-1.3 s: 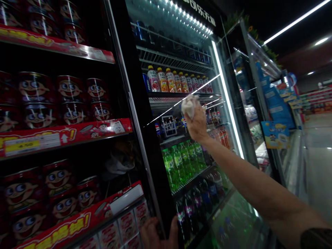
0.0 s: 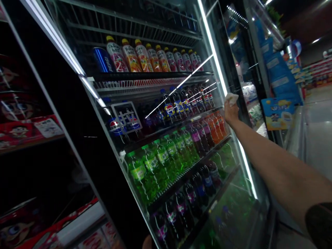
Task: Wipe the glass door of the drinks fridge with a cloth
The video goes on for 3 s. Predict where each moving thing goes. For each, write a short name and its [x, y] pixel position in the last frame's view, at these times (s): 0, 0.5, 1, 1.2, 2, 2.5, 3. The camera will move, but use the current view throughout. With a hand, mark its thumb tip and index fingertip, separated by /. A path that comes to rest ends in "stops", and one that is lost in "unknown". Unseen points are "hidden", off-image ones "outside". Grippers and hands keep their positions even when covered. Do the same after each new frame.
white patterned cloth: [232, 100] [211, 114] [174, 140] [130, 182] hidden hidden [202, 145]

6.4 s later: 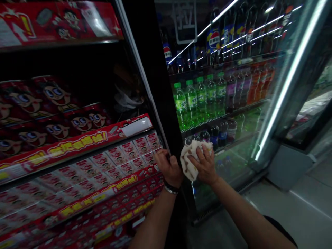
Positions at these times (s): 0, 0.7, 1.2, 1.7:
white patterned cloth: [194, 158] [278, 112] [263, 120] [245, 130]
left hand: [170, 157]/[171, 155] [173, 159]/[170, 164] [170, 160]/[166, 155] [170, 161]/[171, 167]
right hand: [192, 163]/[188, 155] [270, 115]/[277, 114] unknown

